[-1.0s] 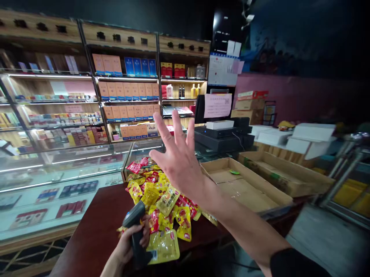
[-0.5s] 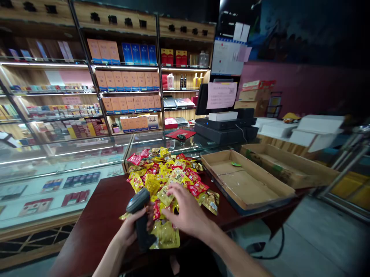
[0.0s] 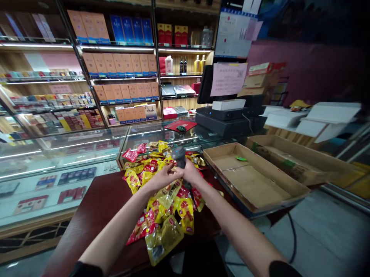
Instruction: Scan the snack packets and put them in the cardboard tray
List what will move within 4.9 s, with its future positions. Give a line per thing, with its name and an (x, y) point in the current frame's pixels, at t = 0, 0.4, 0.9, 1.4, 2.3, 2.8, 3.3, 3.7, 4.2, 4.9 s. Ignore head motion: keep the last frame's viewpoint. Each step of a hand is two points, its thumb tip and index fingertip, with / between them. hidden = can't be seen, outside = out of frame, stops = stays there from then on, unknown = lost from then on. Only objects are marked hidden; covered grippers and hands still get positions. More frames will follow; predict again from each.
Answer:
handheld barcode scanner: (180, 160) (178, 151) (180, 155) (183, 166) (179, 166) (186, 160) (203, 156) (261, 153) (251, 155) (195, 166)
pale yellow snack packet: (168, 195) (175, 182) (164, 164) (168, 150) (167, 148) (169, 151) (182, 157) (231, 158) (247, 182) (247, 182)
left hand: (182, 176)/(179, 168) (180, 197)/(173, 182) (164, 162)/(163, 162) (169, 148)/(168, 148) (166, 146)/(166, 147) (170, 148)/(168, 149) (177, 148)/(181, 151) (224, 143)/(229, 151) (214, 143)/(216, 150) (157, 162)/(163, 166)
right hand: (176, 169)/(176, 163) (172, 156)/(174, 155) (175, 159)/(176, 159) (177, 169)/(179, 169) (175, 172)/(175, 169) (180, 162)/(180, 159) (197, 146)/(196, 148) (254, 147)/(253, 149) (245, 149)/(243, 151) (186, 161)/(185, 161)

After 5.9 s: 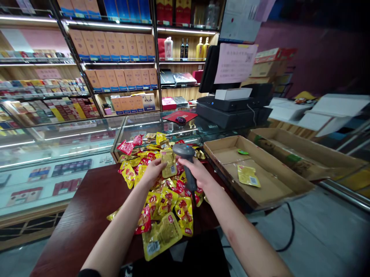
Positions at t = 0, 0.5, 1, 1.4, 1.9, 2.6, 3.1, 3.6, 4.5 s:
handheld barcode scanner: (187, 162) (182, 170) (177, 174) (178, 174) (178, 174) (187, 162) (208, 154) (277, 153) (179, 173)
pale yellow snack packet: (168, 162) (163, 153) (164, 153) (164, 153) (164, 153) (168, 156) (184, 150) (245, 158) (237, 169)
left hand: (168, 163)/(169, 159) (165, 151)/(164, 151) (166, 151)/(165, 152) (166, 151)/(165, 152) (167, 152)/(165, 153) (168, 154)/(168, 153) (171, 135)/(183, 145) (228, 130)/(234, 143) (135, 164)/(141, 162)
right hand: (179, 160)/(179, 158) (175, 175)/(178, 177) (172, 182)/(172, 181) (173, 181)/(173, 180) (173, 181)/(173, 181) (179, 162)/(178, 159) (201, 144)/(199, 144) (268, 144)/(264, 145) (172, 167)/(169, 166)

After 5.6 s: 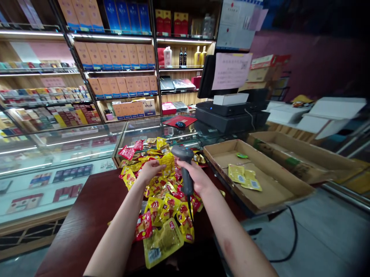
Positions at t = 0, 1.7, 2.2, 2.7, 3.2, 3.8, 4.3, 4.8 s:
handheld barcode scanner: (185, 165) (176, 175) (176, 176) (195, 167) (237, 171) (285, 177) (197, 175) (178, 179)
bright yellow snack packet: (166, 162) (166, 151) (166, 152) (175, 162) (207, 165) (254, 181) stops
left hand: (168, 166)/(165, 166) (168, 152)/(165, 152) (169, 152)/(165, 152) (172, 160)/(171, 159) (205, 152)/(210, 157) (232, 154)/(233, 160) (154, 158)/(162, 159) (137, 179)/(139, 176)
right hand: (178, 162)/(177, 159) (169, 180)/(172, 184) (170, 182)/(173, 186) (189, 162)/(187, 162) (231, 166)/(225, 164) (274, 171)/(271, 166) (192, 171)/(188, 168) (171, 175)/(170, 173)

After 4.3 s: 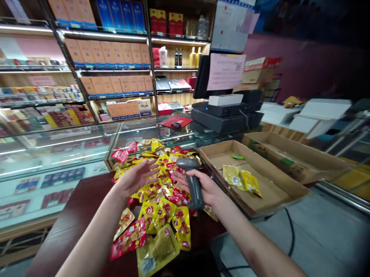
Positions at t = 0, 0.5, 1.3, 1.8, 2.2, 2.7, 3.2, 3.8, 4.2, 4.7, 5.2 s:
handheld barcode scanner: (193, 178) (173, 183) (173, 170) (180, 171) (185, 170) (178, 176) (169, 186) (170, 185) (187, 174) (224, 166) (259, 158)
bright yellow snack packet: hidden hidden (153, 172) (165, 162) (171, 162) (160, 152) (160, 155) (161, 156) (166, 162) (198, 160) (245, 163)
left hand: (148, 161)/(156, 162) (130, 183)/(132, 180) (151, 185)/(150, 178) (171, 173)/(170, 169) (173, 165)/(169, 165) (166, 154)/(158, 155) (166, 157)/(158, 158) (166, 158)/(159, 159) (168, 162)/(160, 163) (188, 153)/(194, 159) (218, 144)/(219, 151)
right hand: (187, 174)/(183, 171) (166, 178)/(165, 176) (169, 166)/(168, 161) (176, 167)/(175, 166) (180, 165)/(178, 162) (168, 180)/(172, 181) (160, 191)/(164, 189) (162, 192)/(165, 190) (180, 173)/(180, 170) unknown

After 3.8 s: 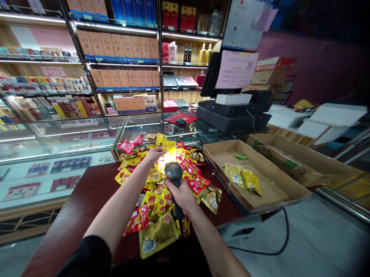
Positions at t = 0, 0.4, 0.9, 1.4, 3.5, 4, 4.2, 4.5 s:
handheld barcode scanner: (174, 176) (191, 167) (227, 162) (262, 157) hidden (186, 180) (181, 182) (176, 185)
bright yellow snack packet: (166, 148) (170, 155) (194, 157) (237, 166) (232, 171) stops
bright yellow snack packet: (153, 175) (153, 175) hidden hidden (172, 165) (168, 156) stops
left hand: (171, 151)/(164, 152) (173, 155)/(165, 155) (193, 148)/(198, 154) (222, 142)/(223, 148) (171, 166)/(168, 166) (168, 155)/(164, 154) stops
right hand: (166, 181)/(168, 181) (184, 165)/(184, 163) unknown

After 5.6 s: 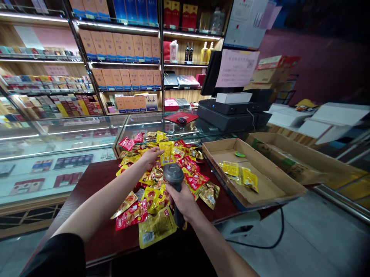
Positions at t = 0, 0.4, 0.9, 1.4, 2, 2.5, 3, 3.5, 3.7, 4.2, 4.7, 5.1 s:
handheld barcode scanner: (174, 180) (190, 161) (220, 156) (207, 156) (193, 156) (189, 162) (184, 152) (180, 159) (174, 163) (170, 166) stops
bright yellow snack packet: (167, 152) (170, 157) (197, 156) (240, 175) stops
red snack packet: hidden hidden hidden hidden (176, 163) (176, 163) (173, 158) (163, 148) (162, 145) (162, 146) (164, 146) (165, 146)
left hand: (167, 151)/(162, 151) (169, 154)/(166, 153) (195, 148)/(199, 150) (236, 150)/(234, 152) (158, 143)/(161, 145) (165, 161)/(169, 161) (171, 149)/(174, 151) (165, 149)/(164, 149) (164, 145)/(163, 144) (165, 147)/(163, 145) (166, 147)/(165, 146) (168, 147)/(166, 146)
right hand: (166, 184)/(167, 186) (184, 159)/(183, 158) (212, 150)/(211, 151) unknown

